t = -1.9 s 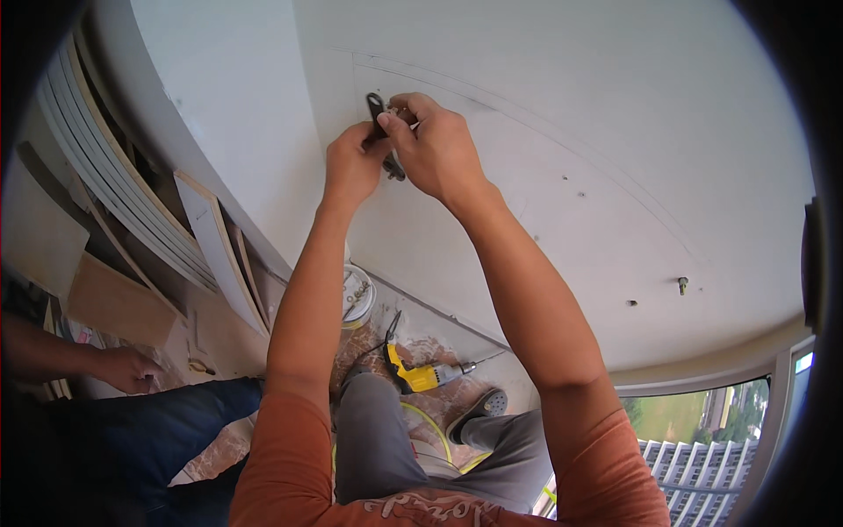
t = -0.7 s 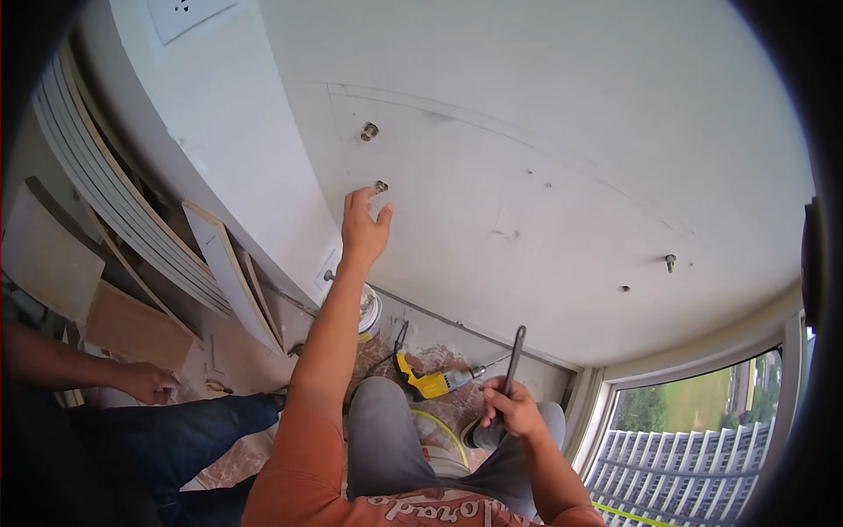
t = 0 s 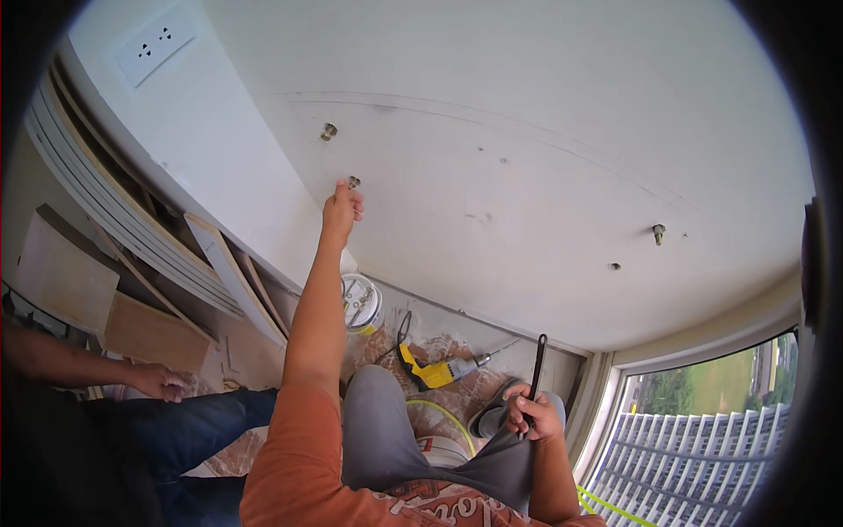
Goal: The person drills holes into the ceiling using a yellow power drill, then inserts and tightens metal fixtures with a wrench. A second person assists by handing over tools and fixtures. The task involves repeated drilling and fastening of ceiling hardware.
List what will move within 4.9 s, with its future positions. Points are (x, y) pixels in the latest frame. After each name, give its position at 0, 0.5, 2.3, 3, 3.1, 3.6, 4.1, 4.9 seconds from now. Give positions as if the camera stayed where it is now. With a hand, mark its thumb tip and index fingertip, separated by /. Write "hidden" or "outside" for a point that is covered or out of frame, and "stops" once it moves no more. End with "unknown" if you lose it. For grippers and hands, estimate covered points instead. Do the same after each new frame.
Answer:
black adjustable wrench: (533, 385) (534, 382) hidden (533, 381) (534, 382) (543, 385) (550, 391) (548, 391)
left hand: (348, 184)/(359, 199) (354, 203)/(347, 189) (355, 182)/(352, 182) (352, 187)/(343, 183) (353, 203)/(340, 198) (416, 414)/(415, 402) (442, 426)/(443, 420) (390, 226)/(372, 211)

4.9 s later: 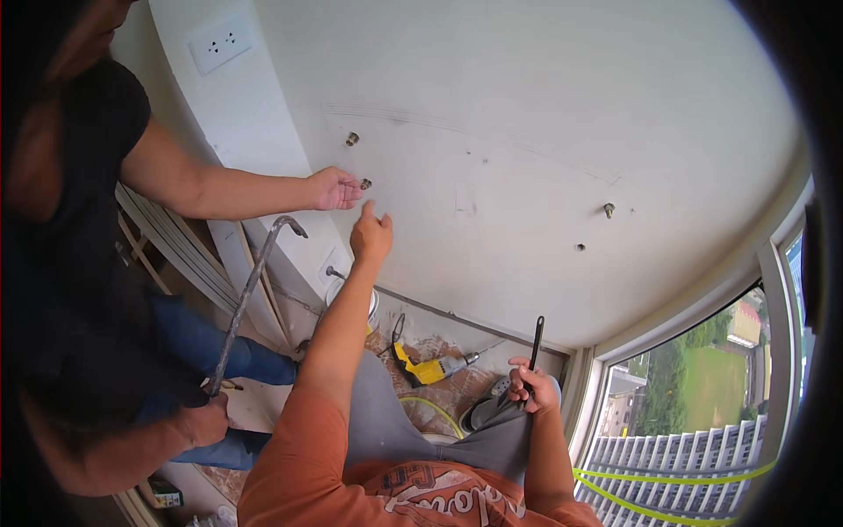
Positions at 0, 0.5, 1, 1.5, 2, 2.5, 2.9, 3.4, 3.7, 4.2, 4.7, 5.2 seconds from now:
black adjustable wrench: (532, 361) (528, 354) (527, 356) (530, 357) (532, 359) (531, 358) (495, 367) (496, 393) (479, 372) (501, 396) stops
left hand: (392, 221)/(376, 209) (367, 187)/(358, 186) (370, 201)/(352, 195) (450, 398)/(449, 388) (454, 410)/(453, 402) (454, 410)/(454, 402) (460, 393)/(462, 380) (477, 393)/(483, 385) (473, 390)/(471, 395) (479, 409)/(478, 409) (460, 396)/(462, 398) (459, 395)/(461, 397)

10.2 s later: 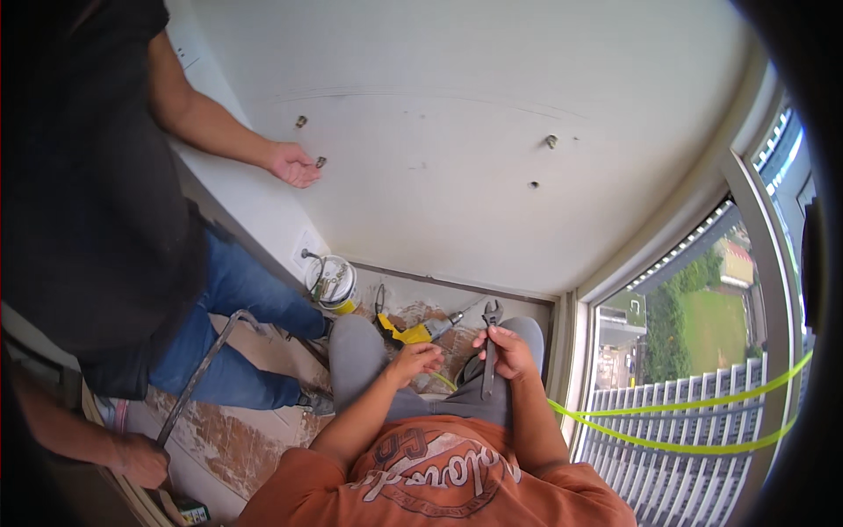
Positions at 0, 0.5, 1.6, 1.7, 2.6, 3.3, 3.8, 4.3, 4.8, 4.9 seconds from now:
black adjustable wrench: (490, 350) (442, 344) (437, 341) (436, 340) (460, 363) (510, 362) (509, 351) (480, 344) (413, 348) (417, 349)
left hand: (437, 349)/(442, 352) (445, 359)/(448, 361) (444, 355)/(440, 359) (443, 355)/(439, 359) (470, 372)/(470, 361) outside outside (444, 375)/(448, 364) (433, 359)/(433, 359) (436, 356)/(435, 359)
right hand: (491, 327)/(481, 336) (447, 337)/(454, 347) (535, 171)/(562, 151) (538, 164)/(565, 144) (463, 342)/(447, 352) (528, 324)/(513, 331) (523, 319)/(505, 326) (488, 325)/(470, 327) (520, 243)/(525, 231) (550, 192)/(563, 173)

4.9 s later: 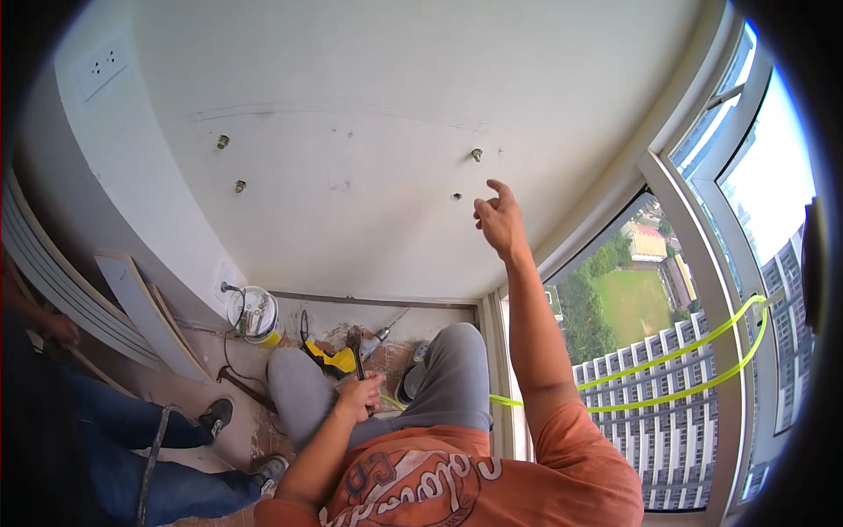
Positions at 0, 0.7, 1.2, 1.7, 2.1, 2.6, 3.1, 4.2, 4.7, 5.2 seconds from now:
black adjustable wrench: (361, 372) (393, 371) (443, 349) (427, 345) (428, 343) (424, 348) (436, 345) (421, 350) (396, 366) (347, 373)
metal sleeve anchor bolt: hidden hidden hidden hidden hidden hidden hidden (295, 325) (388, 380) (391, 374)
left hand: (381, 376)/(380, 378) (404, 387)/(396, 373) (257, 354)/(258, 354) (328, 341)/(330, 340) (388, 376)/(386, 373) (253, 352)/(257, 352) (258, 346)/(256, 345) (294, 334)/(298, 337) (379, 377)/(380, 385) (328, 343)/(340, 352)
right hand: (480, 204)/(490, 185) (386, 367)/(375, 370) (442, 337)/(439, 341) (426, 337)/(409, 339) (427, 334)/(412, 330) (422, 338)/(408, 333) (438, 340)/(423, 332) (413, 351)/(409, 341) (392, 368)/(390, 383) (390, 365)/(380, 376)

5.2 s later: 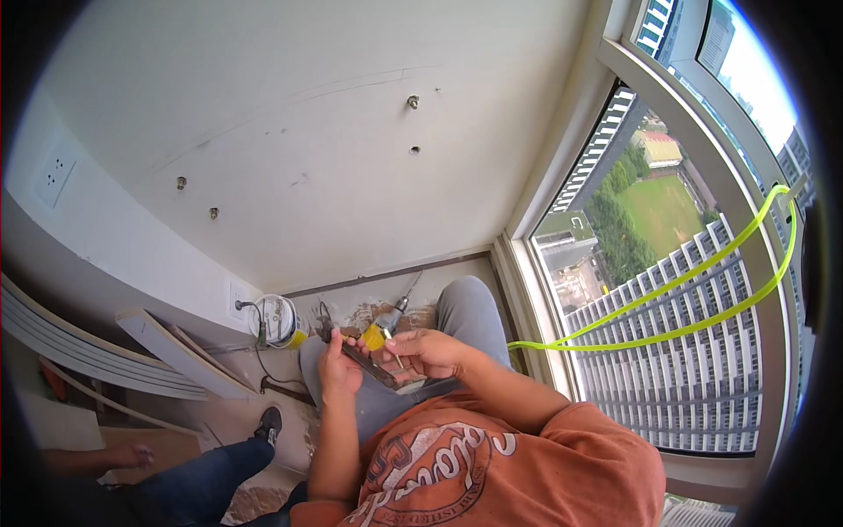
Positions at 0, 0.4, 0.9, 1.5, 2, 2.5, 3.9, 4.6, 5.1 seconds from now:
black adjustable wrench: (358, 356) (320, 378) stops
metal sleeve anchor bolt: (393, 348) (424, 180) (419, 162) (416, 159) (415, 157) (415, 158) (418, 157) (417, 155) (414, 162)
left hand: (333, 331)/(346, 337) (300, 354)/(312, 365) (304, 352)/(315, 362) (305, 353)/(315, 363) (307, 352)/(317, 362) stops
right hand: (388, 339)/(383, 352) (423, 185)/(418, 192) (418, 168)/(414, 176) (417, 158)/(414, 169) (415, 156)/(412, 163) (415, 155)/(411, 163) (417, 154)/(414, 159) (417, 153)/(415, 160) (414, 159)/(412, 166)

